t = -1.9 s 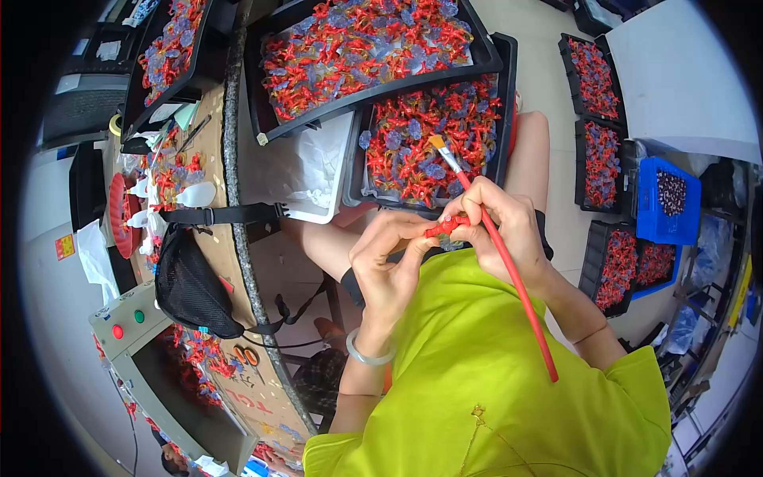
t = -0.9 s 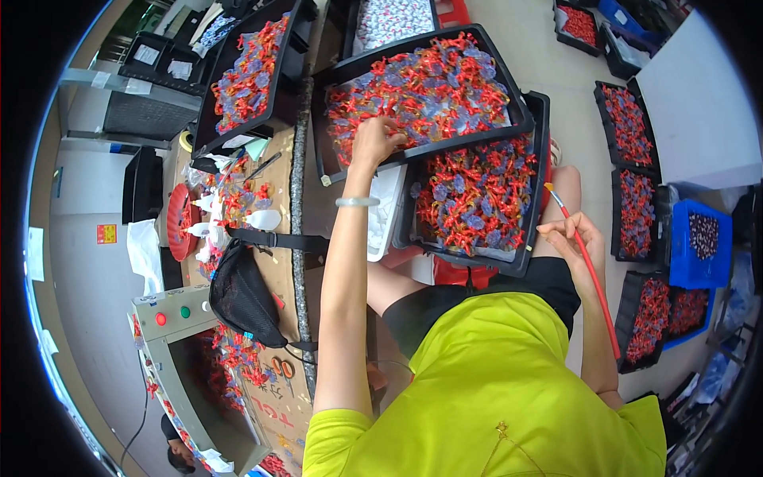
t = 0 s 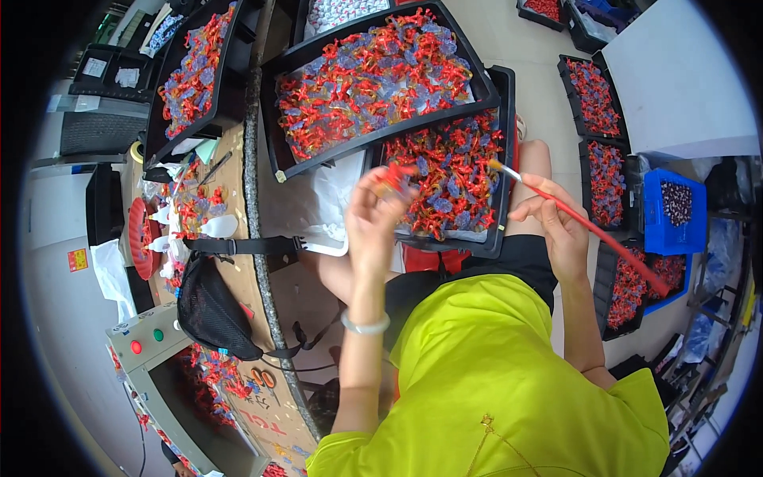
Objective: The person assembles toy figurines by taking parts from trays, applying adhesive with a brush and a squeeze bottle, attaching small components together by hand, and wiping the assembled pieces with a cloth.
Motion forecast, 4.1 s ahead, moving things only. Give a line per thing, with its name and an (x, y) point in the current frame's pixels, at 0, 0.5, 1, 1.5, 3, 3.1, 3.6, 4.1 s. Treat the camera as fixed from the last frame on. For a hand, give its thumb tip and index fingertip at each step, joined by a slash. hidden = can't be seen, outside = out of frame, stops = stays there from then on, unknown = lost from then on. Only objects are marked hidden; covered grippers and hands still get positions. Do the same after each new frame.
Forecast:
red-handled paintbrush: (584, 222) (546, 266) (558, 181) (537, 218) (578, 241) (570, 268) (572, 253) (519, 246)
red figurine with blue base: (395, 182) (418, 230) (439, 237) (437, 238) (430, 251) (430, 250) (435, 251) (444, 243)
left hand: (403, 193)/(388, 170) (415, 251)/(424, 224) (435, 253)/(441, 231) (422, 256)/(443, 234) (465, 263)/(421, 249) (459, 259)/(418, 249) (445, 257)/(420, 251) (459, 265)/(448, 227)
right hand: (548, 198)/(525, 184) (463, 259)/(458, 249) (463, 202)/(458, 208) (476, 203)/(468, 197) (483, 259)/(484, 253) (485, 273)/(487, 264) (477, 250)/(478, 245) (463, 235)/(473, 227)

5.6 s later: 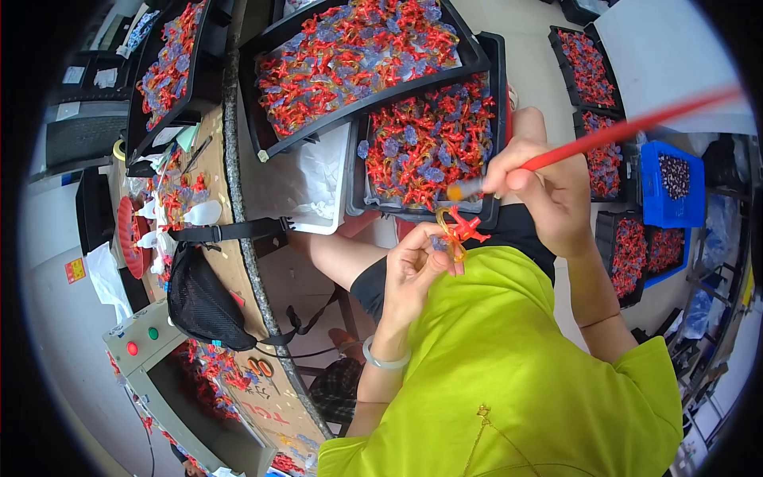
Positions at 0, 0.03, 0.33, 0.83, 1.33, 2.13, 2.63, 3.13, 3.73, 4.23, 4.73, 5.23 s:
red-handled paintbrush: (590, 142) (586, 141) (587, 134) (604, 134) (633, 160) (604, 146) (602, 142) (538, 249) (564, 233) (570, 190) (582, 222) (577, 229)
red figurine with blue base: (458, 234) (457, 232) (461, 230) (438, 160) hidden hidden hidden hidden hidden hidden hidden hidden
red figurine with blue base: hidden hidden hidden hidden hidden hidden (332, 78) (416, 207) (418, 214) (434, 221) (439, 218) (428, 218)
left hand: (446, 253)/(455, 231) (445, 252)/(454, 232) (447, 247)/(457, 231) (441, 176)/(429, 145) (330, 64)/(325, 54) (322, 71)/(313, 68) (312, 72)/(314, 78) (433, 220)/(410, 185) (437, 233)/(412, 196) (452, 240)/(426, 200) (436, 239)/(435, 205) (451, 241)/(422, 191)
right hand: (497, 177)/(495, 188) (501, 173)/(498, 185) (492, 185)/(495, 193) (557, 156)/(539, 175) (612, 165)/(588, 179) (582, 156)/(558, 177) (578, 150)/(556, 170) (468, 227)/(461, 215) (457, 226)/(461, 219) (473, 210)/(471, 214) (473, 258)/(476, 240) (483, 207)/(480, 214)

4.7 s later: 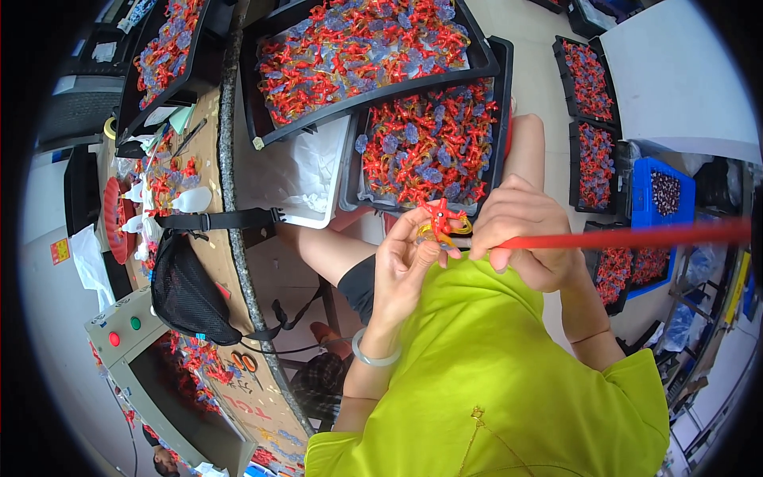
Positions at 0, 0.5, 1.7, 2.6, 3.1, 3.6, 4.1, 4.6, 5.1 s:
red-handled paintbrush: (590, 240) (583, 246) (597, 196) (560, 150) (101, 198) (119, 206) (543, 200) (618, 232) (598, 169)
red figurine with blue base: (442, 223) (431, 222) (427, 216) (396, 217) (329, 262) (310, 275) (365, 226) (452, 225) (457, 236)
left hand: (439, 244)/(438, 209) (453, 247)/(426, 193) (441, 243)/(423, 208) (408, 239)/(394, 211) (341, 276)/(331, 257) (314, 289)/(311, 267) (386, 258)/(360, 219) (458, 247)/(450, 214) (447, 258)/(456, 231)
right hand: (482, 268)/(483, 249) (494, 217)/(488, 224) (498, 214)/(489, 207) (475, 183)/(467, 181) (116, 236)/(126, 221) (130, 227)/(137, 215) (416, 236)/(407, 233) (538, 226)/(534, 223) (542, 186)/(524, 191)

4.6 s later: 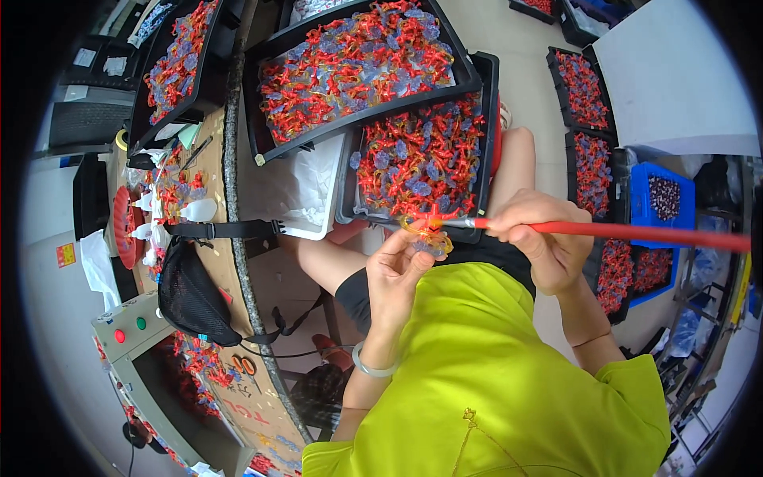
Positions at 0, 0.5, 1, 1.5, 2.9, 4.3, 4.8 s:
red-handled paintbrush: (584, 229) (560, 169) (494, 249) (475, 247) (400, 168) (375, 178) (375, 178)
red figurine with blue base: (428, 233) (434, 243) (421, 243) (417, 236) (313, 278) (361, 233) (353, 239)
white squeeze glue bottle: (199, 211) (199, 211) (199, 211) (199, 211) (199, 211) (434, 242) (424, 244)
left hand: (432, 253)/(427, 223) (423, 263)/(434, 239) (419, 254)/(415, 241) (420, 245)/(413, 230) (326, 293)/(300, 261) (390, 254)/(340, 219) (380, 258)/(335, 224)
right hand: (497, 227)/(493, 225) (499, 190)/(483, 196) (438, 235)/(469, 223) (429, 230)/(467, 220) (400, 168)/(407, 150) (428, 255)/(424, 220) (420, 253)/(411, 220)

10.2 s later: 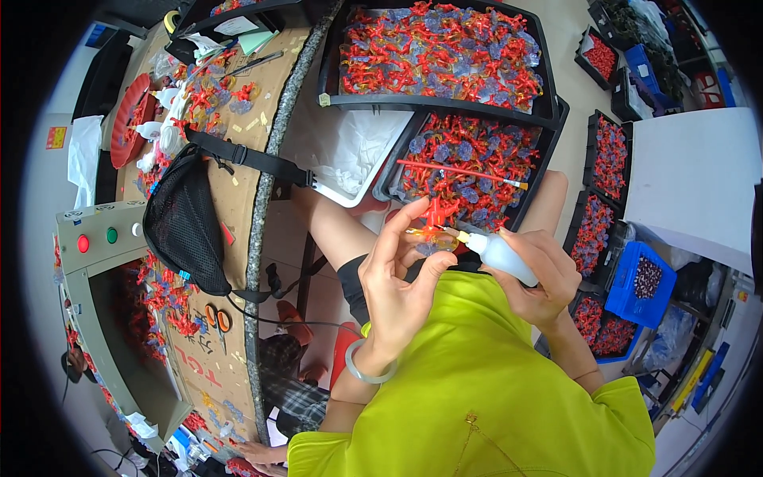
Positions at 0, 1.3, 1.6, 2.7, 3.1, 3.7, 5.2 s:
red figurine with blue base: (435, 224) (441, 223) (442, 226) (231, 212) (226, 210) (217, 226) (217, 229)
white squeeze glue bottle: (502, 256) (504, 257) (505, 259) (243, 124) (236, 115) (228, 117) (228, 117)
orange utility knife: hidden hidden hidden hidden hidden (217, 153) (235, 143)
left hand: (457, 249)/(422, 199) (453, 248)/(429, 201) (452, 251)/(429, 204) (252, 215)/(220, 213) (246, 211)/(217, 210) (235, 227)/(208, 231) (230, 232)/(204, 231)
right hand: (494, 262)/(508, 231) (499, 266)/(511, 233) (498, 269)/(511, 234) (246, 137)/(236, 119) (243, 115)/(231, 96) (223, 183)/(212, 174) (231, 124)/(229, 155)

